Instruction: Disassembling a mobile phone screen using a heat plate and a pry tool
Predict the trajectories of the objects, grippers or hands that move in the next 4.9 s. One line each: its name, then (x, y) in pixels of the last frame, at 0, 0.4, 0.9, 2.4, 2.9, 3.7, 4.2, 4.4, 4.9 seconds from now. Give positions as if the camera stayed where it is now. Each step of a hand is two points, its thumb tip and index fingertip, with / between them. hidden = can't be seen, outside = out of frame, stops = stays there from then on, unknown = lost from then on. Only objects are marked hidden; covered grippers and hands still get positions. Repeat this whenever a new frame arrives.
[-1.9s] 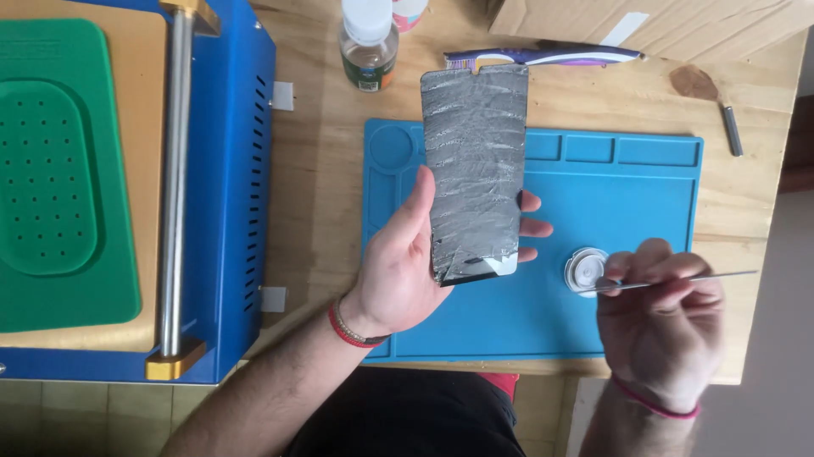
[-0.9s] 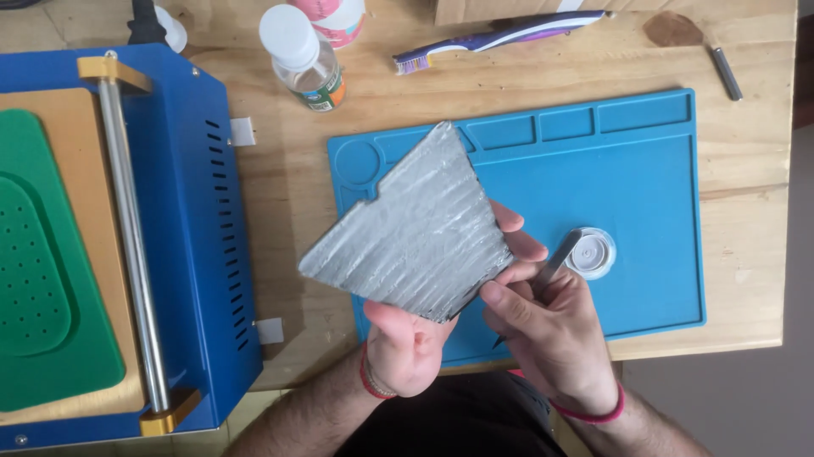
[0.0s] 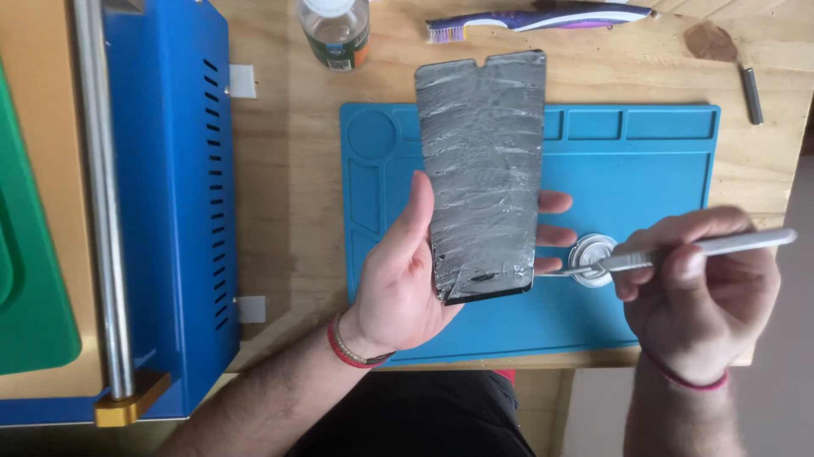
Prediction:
cracked gray phone screen: (482, 180) (502, 187) (506, 183) (525, 200) (520, 200) (528, 200) (526, 194) stops
metal scalpel: (668, 256) (623, 224) (589, 206) (570, 209) (561, 210) (577, 207) (591, 207) (592, 202) (568, 207)
left hand: (388, 179)/(514, 157) (420, 172)/(526, 163) (447, 176)/(534, 180) (499, 264)/(481, 180) (469, 209)/(515, 196) (484, 277)/(470, 191) (495, 277)/(467, 191) (477, 216)/(544, 184) (455, 201)/(489, 184)
right hand: (685, 259)/(665, 247) (630, 219)/(621, 214) (592, 193)/(583, 202) (589, 164)/(584, 184) (579, 171)/(580, 191) (612, 150)/(601, 175) (626, 163)/(612, 181) (627, 157)/(612, 177) (593, 171)/(582, 189)

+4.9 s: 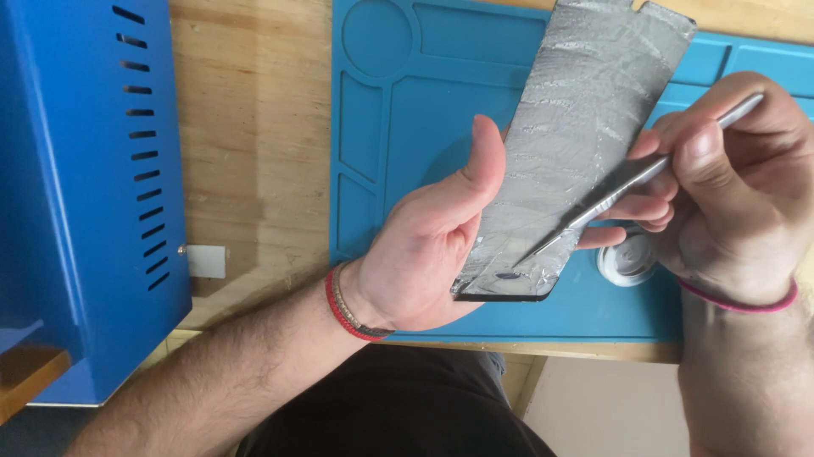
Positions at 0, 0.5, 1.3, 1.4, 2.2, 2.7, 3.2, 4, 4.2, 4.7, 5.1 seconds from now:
cracked gray phone screen: (567, 155) (572, 156) (572, 157) (573, 158) (554, 133) (526, 144) (535, 150) (539, 150) (536, 150) (560, 161) (590, 175)
metal scalpel: (639, 179) (625, 180) (623, 180) (624, 181) (652, 178) (630, 187) (617, 187) (613, 186) (623, 187) (673, 195) (702, 249)
left hand: (480, 152)/(524, 134) (482, 174)/(507, 124) (478, 174)/(503, 126) (477, 177)/(503, 124) (517, 242)/(457, 137) (456, 220)/(432, 142) (468, 221)/(444, 145) (481, 231)/(445, 149) (470, 222)/(447, 143) (472, 227)/(501, 136) (516, 201)/(541, 140)
right hand: (696, 130)/(663, 154) (680, 129)/(666, 162) (682, 141)/(670, 168) (683, 140)/(670, 169) (738, 113)/(696, 170) (702, 124)/(678, 172) (687, 129)/(664, 163) (678, 131)/(655, 161) (688, 142)/(661, 158) (744, 167)/(677, 191) (802, 252)/(686, 235)

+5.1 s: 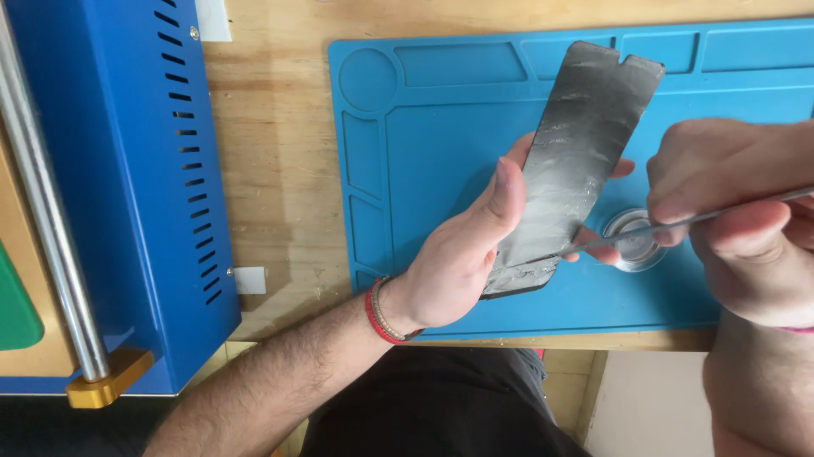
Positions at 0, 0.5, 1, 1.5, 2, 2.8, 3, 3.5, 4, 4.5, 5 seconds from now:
cracked gray phone screen: (570, 171) (497, 131) (513, 143) (424, 104) (446, 198) (514, 315) (495, 296) (480, 283) (475, 277) (479, 283) (480, 284)
metal scalpel: (668, 227) (619, 308) (598, 300) (704, 233) (651, 299) (798, 279) (720, 351) (614, 259) (607, 258) (623, 252) (626, 254)
left hand: (505, 203)/(521, 146) (468, 224)/(483, 162) (439, 220)/(466, 133) (328, 137)/(512, 59) (454, 333)/(494, 259) (510, 281)/(512, 249) (498, 257)/(513, 228) (484, 250)/(493, 226) (487, 241)/(485, 231) (493, 246)/(484, 233) (491, 250)/(485, 218)
right hand: (746, 218)/(659, 216) (546, 299)/(556, 251) (493, 277)/(508, 270) (614, 243)/(639, 246) (588, 301)/(573, 285) outside/(746, 217) outside/(730, 276) (676, 276)/(631, 249) (645, 265)/(620, 250) (664, 264)/(639, 252) (666, 258)/(640, 253)

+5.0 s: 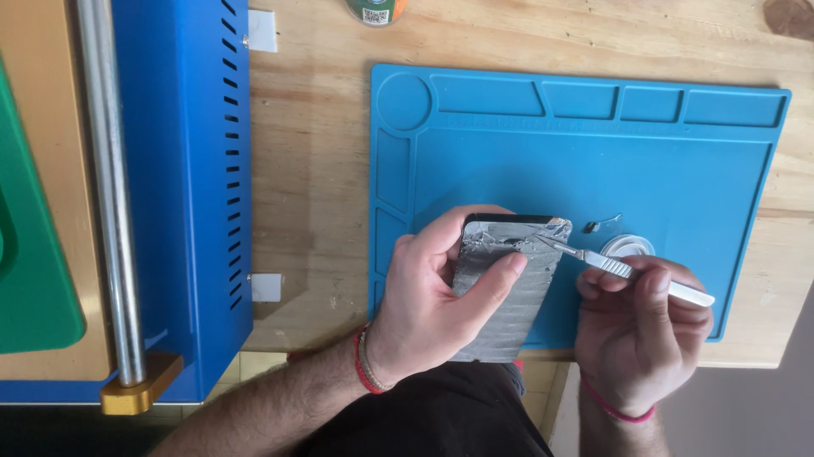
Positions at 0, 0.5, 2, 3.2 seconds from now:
cracked gray phone screen: (507, 289) (510, 284) (502, 300) (498, 304)
metal scalpel: (623, 269) (625, 269) (635, 255) (627, 234)
left hand: (521, 258)/(512, 229) (522, 254)/(512, 225) (521, 267)/(523, 247) (518, 266)/(519, 241)
right hand: (659, 274)/(636, 268) (664, 274)/(638, 267) (675, 250)/(638, 246) (661, 219)/(625, 237)

